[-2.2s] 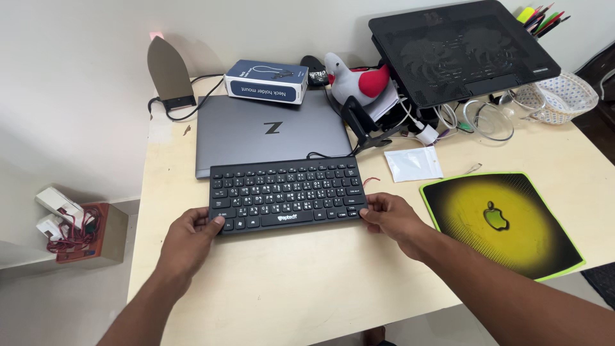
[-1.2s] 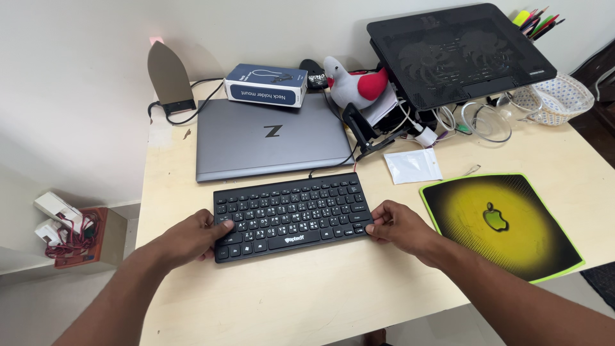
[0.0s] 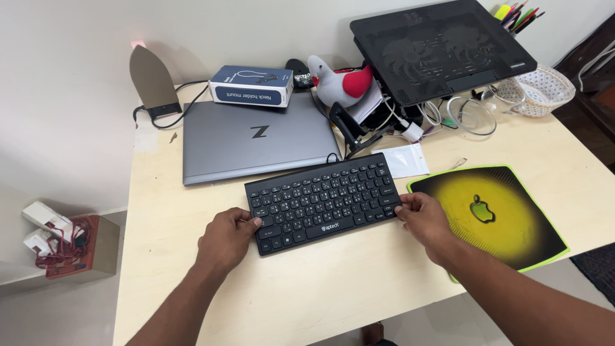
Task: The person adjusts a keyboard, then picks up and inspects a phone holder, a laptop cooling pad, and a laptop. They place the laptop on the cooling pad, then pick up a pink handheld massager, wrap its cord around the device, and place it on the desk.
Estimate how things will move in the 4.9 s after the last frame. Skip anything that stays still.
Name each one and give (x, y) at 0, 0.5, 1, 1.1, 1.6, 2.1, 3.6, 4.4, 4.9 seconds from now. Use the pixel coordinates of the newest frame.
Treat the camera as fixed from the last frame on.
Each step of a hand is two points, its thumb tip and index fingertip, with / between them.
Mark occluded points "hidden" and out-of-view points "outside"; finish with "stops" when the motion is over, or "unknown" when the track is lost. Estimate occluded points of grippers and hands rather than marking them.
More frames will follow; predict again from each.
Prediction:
black wired keyboard: (323, 203) (322, 214) (322, 220) (323, 223) (324, 232) stops
left hand: (258, 221)/(253, 226) (257, 220)/(243, 212) (258, 230)/(245, 213) (257, 235)/(244, 218) (255, 243)/(240, 227) (258, 243)/(228, 221) (339, 283)/(337, 206) (345, 283)/(336, 213) (346, 282)/(336, 213)
right hand: (397, 209)/(396, 204) (394, 222)/(392, 198) (399, 233)/(394, 207) (402, 235)/(396, 212) (407, 246)/(398, 225) (411, 242)/(401, 229) (364, 190)/(364, 183) (376, 248)/(370, 206) (355, 252)/(353, 211)

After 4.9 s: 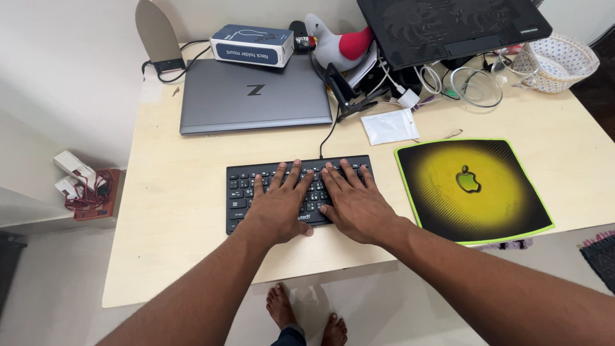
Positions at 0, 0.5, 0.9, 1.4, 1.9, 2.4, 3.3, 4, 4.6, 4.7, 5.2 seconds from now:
black and gray folding phone holder: (342, 91) (342, 91) (342, 91) (342, 91) (342, 91) (342, 91) (342, 91) (342, 91) (342, 100) (342, 97) (326, 91)
left hand: (310, 236)/(310, 171) (310, 237)/(309, 171) (309, 234)/(310, 168) (304, 217)/(310, 164) (297, 210)/(320, 161) (303, 180)/(307, 156) (297, 174)/(286, 143) (337, 107)/(320, 113) (342, 108)/(346, 115) (343, 108)/(346, 112) (315, 108)/(327, 111)
right hand: (323, 209)/(328, 171) (338, 203)/(337, 169) (351, 196)/(337, 168) (362, 184)/(357, 161) (357, 168)/(350, 158) (348, 171)/(349, 157) (349, 175)/(351, 158) (389, 119)/(380, 119) (401, 117)/(391, 119) (400, 119)/(388, 122) (402, 90)/(383, 102)

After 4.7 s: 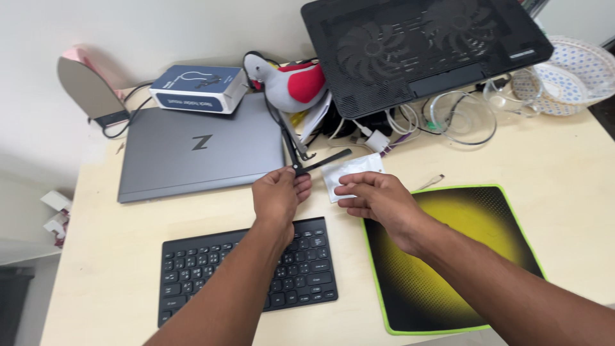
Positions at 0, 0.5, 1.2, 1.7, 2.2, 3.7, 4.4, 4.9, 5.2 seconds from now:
black and gray folding phone holder: (293, 152) (264, 156) (222, 180) (189, 188) (172, 198) (223, 206) (282, 197) (288, 201) (272, 198)
left hand: (290, 169)/(298, 170) (251, 180)/(269, 177) (178, 177)/(224, 195) (158, 194)/(172, 198) (142, 199)/(162, 206) (165, 174)/(208, 203) (251, 190)/(265, 193) (273, 213)/(272, 200) (231, 167)/(254, 209)
right hand: (349, 186)/(341, 184) (343, 157)/(329, 166) (239, 179)/(238, 189) (186, 198)/(206, 208) (174, 183)/(175, 210) (231, 165)/(229, 202) (272, 174)/(277, 192) (299, 158)/(292, 198) (272, 186)/(274, 194)

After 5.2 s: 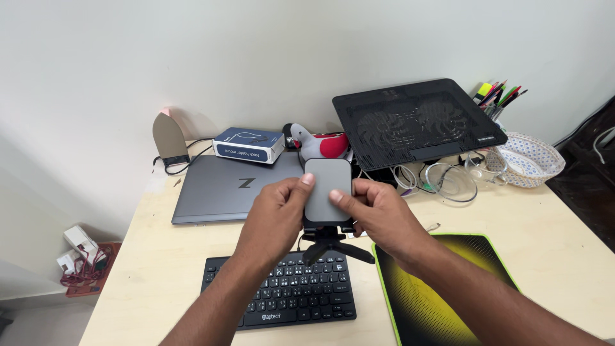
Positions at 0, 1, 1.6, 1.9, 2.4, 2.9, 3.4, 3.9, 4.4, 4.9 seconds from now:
black and gray folding phone holder: (328, 206) (332, 217) (324, 219) (321, 220) (315, 213) (333, 213) (334, 242) (327, 226) (324, 216) (327, 227)
left hand: (311, 176)/(317, 210) (315, 169)/(313, 185) (304, 169)/(307, 182) (302, 168)/(305, 180) (287, 165)/(292, 178) (328, 158)/(318, 154) (354, 168)/(341, 177) (282, 170)/(283, 184) (308, 139)/(305, 140) (329, 154)/(320, 162)
right hand: (333, 193)/(328, 204) (322, 194)/(331, 185) (313, 195)/(319, 186) (333, 173)/(321, 192) (332, 184)/(327, 195) (350, 179)/(320, 201) (366, 180)/(322, 188) (356, 180)/(329, 227) (348, 166)/(318, 203) (342, 179)/(316, 218)

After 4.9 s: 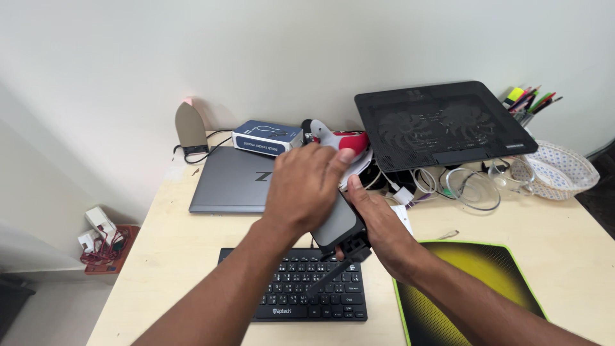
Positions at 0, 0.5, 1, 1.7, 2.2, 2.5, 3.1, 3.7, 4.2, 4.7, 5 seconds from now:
black and gray folding phone holder: (339, 226) (342, 220) (282, 227) (192, 219) (184, 221) (184, 221) (169, 216) stops
left hand: (346, 151)/(336, 159) (308, 185)/(316, 199) (229, 208)/(231, 203) (139, 212)/(134, 210) (136, 219)/(131, 220) (138, 220)/(130, 217) (154, 215)/(131, 200) (219, 228)/(199, 209) (254, 195)/(261, 190) (291, 170)/(300, 200) (291, 183)/(304, 209)
right hand: (358, 178)/(329, 215) (358, 191)/(337, 209) (250, 217)/(254, 208) (219, 215)/(226, 210) (232, 214)/(234, 213) (245, 216)/(246, 215) (296, 209)/(293, 207) (353, 202)/(346, 200) (355, 202)/(349, 201) (369, 215)/(365, 214) (383, 222)/(377, 222)

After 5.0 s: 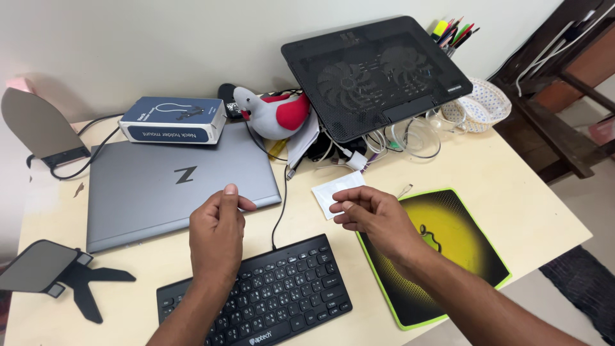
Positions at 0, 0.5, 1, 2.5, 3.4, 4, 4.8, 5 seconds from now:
black dual-fan laptop cooling pad: (375, 76) (375, 76) (375, 76) (371, 81) (390, 75) (401, 98) (408, 118) (417, 124)
left hand: (231, 185)/(253, 211) (291, 176)/(311, 201) (335, 144)/(336, 150) (336, 105)/(334, 102) (365, 128)/(360, 120) (372, 144)/(368, 136) (354, 154)/(347, 139) (367, 157)/(357, 135)
right hand: (345, 203)/(336, 202) (388, 197)/(373, 194) (428, 157)/(411, 154) (449, 155)/(432, 156) (511, 88)/(491, 93) (518, 81)/(496, 88) (523, 130)/(502, 133) (538, 135)/(517, 136)

